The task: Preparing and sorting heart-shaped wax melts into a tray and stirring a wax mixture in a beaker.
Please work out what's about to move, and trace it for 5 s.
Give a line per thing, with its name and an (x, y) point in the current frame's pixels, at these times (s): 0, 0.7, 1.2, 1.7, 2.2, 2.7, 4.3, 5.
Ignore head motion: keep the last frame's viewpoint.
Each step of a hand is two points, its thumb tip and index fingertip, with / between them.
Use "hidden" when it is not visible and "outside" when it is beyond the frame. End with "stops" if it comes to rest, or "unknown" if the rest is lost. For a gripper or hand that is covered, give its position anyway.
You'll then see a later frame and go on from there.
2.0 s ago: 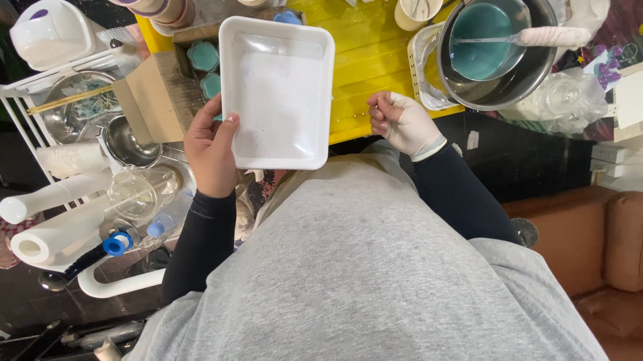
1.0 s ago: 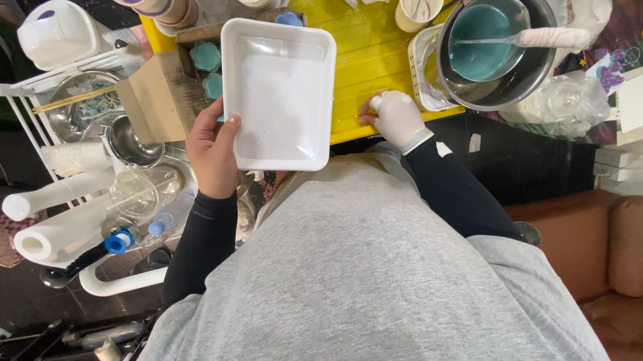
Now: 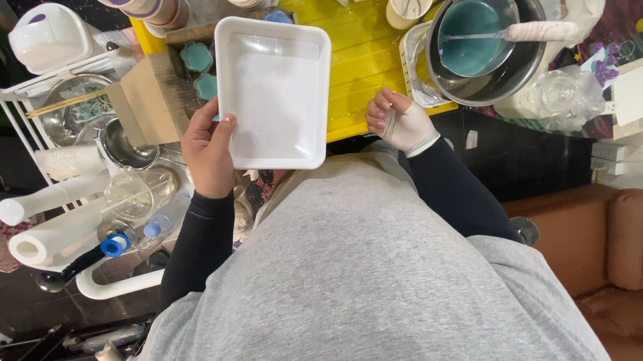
white rectangular plastic tray: (272, 94) (265, 96) (263, 97) (263, 98) (265, 95) (261, 99) (220, 66) (232, 65)
left hand: (230, 118)/(222, 96) (225, 119)/(217, 96) (224, 120)/(216, 97) (224, 121)/(216, 97) (224, 119)/(216, 94) (225, 122)/(215, 97) (219, 125)/(211, 107) (224, 121)/(217, 101)
right hand: (388, 89)/(390, 108) (400, 85)/(389, 100) (357, 117)/(357, 110) (356, 114)/(362, 111) (387, 82)/(389, 103) (338, 90)/(341, 81) outside outside

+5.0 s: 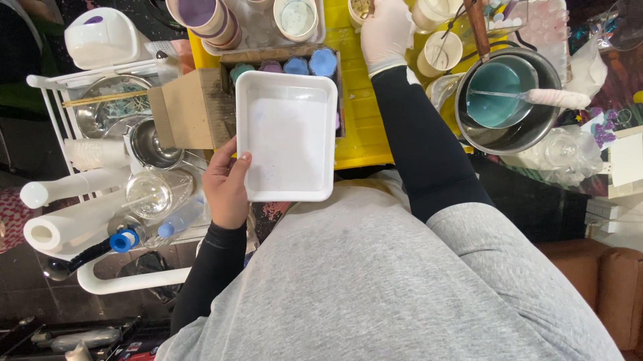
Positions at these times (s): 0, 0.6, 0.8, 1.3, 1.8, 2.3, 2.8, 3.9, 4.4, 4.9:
white rectangular plastic tray: (286, 136) (358, 177) (377, 184) (361, 158) (374, 140) (385, 142) stops
crumpled white tissue: (406, 87) (406, 87) (406, 87) (406, 87) (406, 87) (406, 87) (406, 87) (377, 155) (370, 107) (374, 146)
left hand: (246, 156)/(240, 137) (305, 178)/(295, 140) (327, 176)/(310, 138) (309, 173)/(307, 135) (336, 156)/(333, 128) (345, 162)/(348, 140) (339, 181)/(361, 167) (349, 182)/(361, 171) (348, 191)/(365, 174) (347, 192)/(364, 172)
right hand: (373, 5)/(373, 2) (403, 152)/(396, 131) (426, 193)/(417, 179) (451, 199)/(436, 183) (491, 202)/(476, 187) (439, 208)/(426, 191) (367, 91)/(378, 67) (361, 152)/(358, 146) (358, 103)/(355, 92) (370, 146)/(362, 141)

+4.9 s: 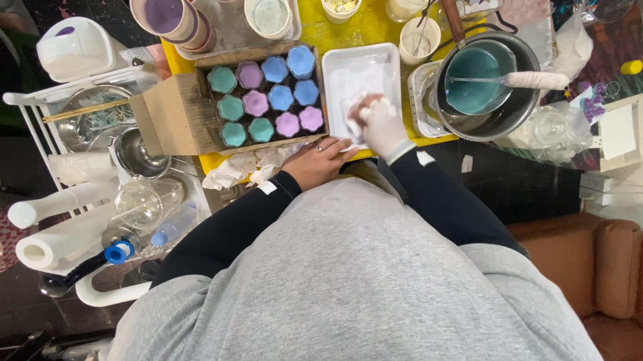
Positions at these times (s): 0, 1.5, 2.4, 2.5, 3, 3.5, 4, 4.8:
crumpled white tissue: (359, 112) (368, 68) (367, 82) (357, 82) (354, 129) (361, 31) (361, 104) (361, 104)
left hand: (338, 171)/(355, 150) (331, 170)/(355, 155) (330, 171)/(357, 158) (331, 171)/(358, 159) (333, 172)/(358, 159) (333, 172)/(358, 160) (330, 184)/(346, 168) (336, 220)/(339, 196)
right hand: (360, 122)/(352, 117) (350, 80)/(357, 76) (355, 109)/(353, 82) (348, 108)/(340, 86) (354, 132)/(353, 129) (350, 46)/(358, 29) (351, 122)/(349, 111) (418, 144)/(422, 145)

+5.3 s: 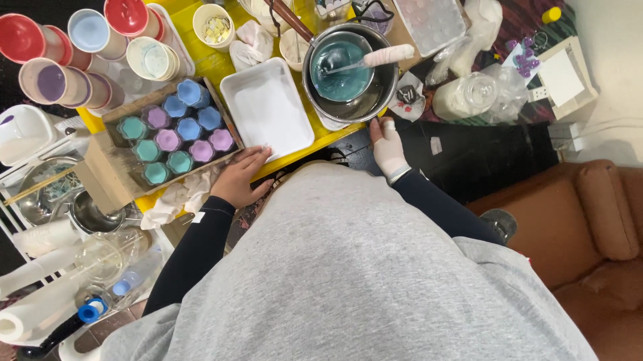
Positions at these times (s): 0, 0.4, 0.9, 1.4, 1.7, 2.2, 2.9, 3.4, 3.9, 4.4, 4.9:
metal stirring spoon with pink-white wrapped handle: (367, 61) (367, 61) (367, 61) outside outside outside outside outside outside (264, 0) outside
small steel melting pot with wooden handle: (342, 66) (342, 66) (342, 66) (342, 66) (342, 66) (342, 66) outside outside outside outside outside
left hand: (270, 182)/(270, 148) (274, 176)/(277, 141) (270, 170)/(273, 140) (272, 149)/(278, 128) (284, 84)/(289, 61) outside outside outside outside outside outside
right hand: (373, 121)/(374, 124) (384, 122)/(383, 125) (429, 99)/(420, 104) (397, 16)/outside (399, 1)/outside (367, 20)/outside (376, 29)/(364, 24) outside (337, 20)/(348, 5) (300, 83)/(287, 74) (302, 87)/(290, 79)

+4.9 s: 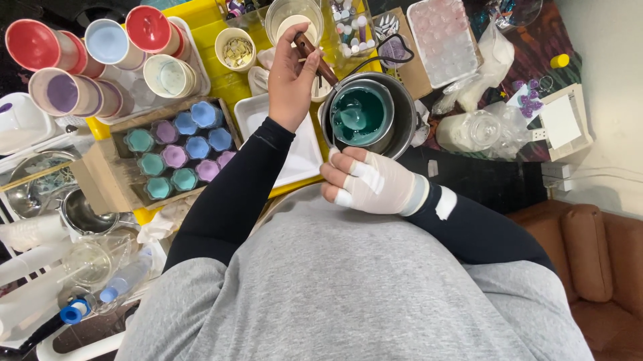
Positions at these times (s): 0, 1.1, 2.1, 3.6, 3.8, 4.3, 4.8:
metal stirring spoon with pink-white wrapped handle: (339, 160) (383, 138) (372, 100) (400, 105) (390, 122) (365, 126) (374, 131)
left hand: (318, 56)/(305, 27) (328, 56)/(318, 26) (331, 55)/(324, 25) (317, 55)/(308, 25) (316, 53)/(306, 22) (322, 52)/(312, 22) (322, 51)/(313, 21)
right hand: (338, 187)/(331, 185) (377, 139)/(385, 139) (379, 104)/(383, 91) (398, 104)/(388, 96) (382, 124)/(374, 114) (341, 129)/(357, 129) (362, 150)/(364, 136)

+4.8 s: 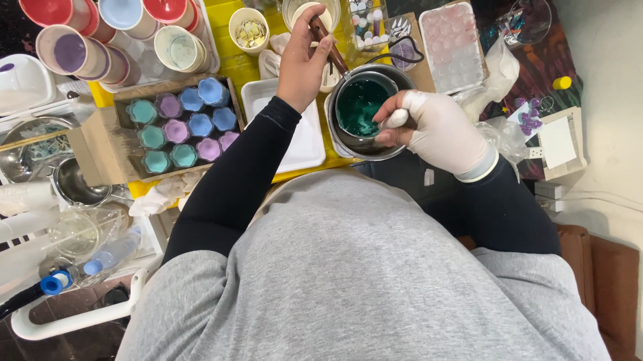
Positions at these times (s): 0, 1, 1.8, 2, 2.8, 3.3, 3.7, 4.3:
metal stirring spoon with pink-white wrapped handle: (387, 121) (372, 68) (380, 92) (369, 93) (371, 57) (398, 71) (367, 81) (399, 45)
left hand: (330, 41)/(322, 8) (331, 43)/(327, 15) (334, 42)/(329, 13) (335, 43)/(330, 14) (337, 45)/(334, 16) (339, 44)/(336, 14) (342, 43)/(338, 12) (333, 45)/(329, 15)
right hand: (378, 141)/(380, 126) (358, 54)/(380, 55) (374, 97)/(377, 86) (365, 99)/(365, 86) (362, 53)/(379, 32) (388, 71)/(401, 57) (360, 88)/(368, 73) (391, 34)/(407, 24)

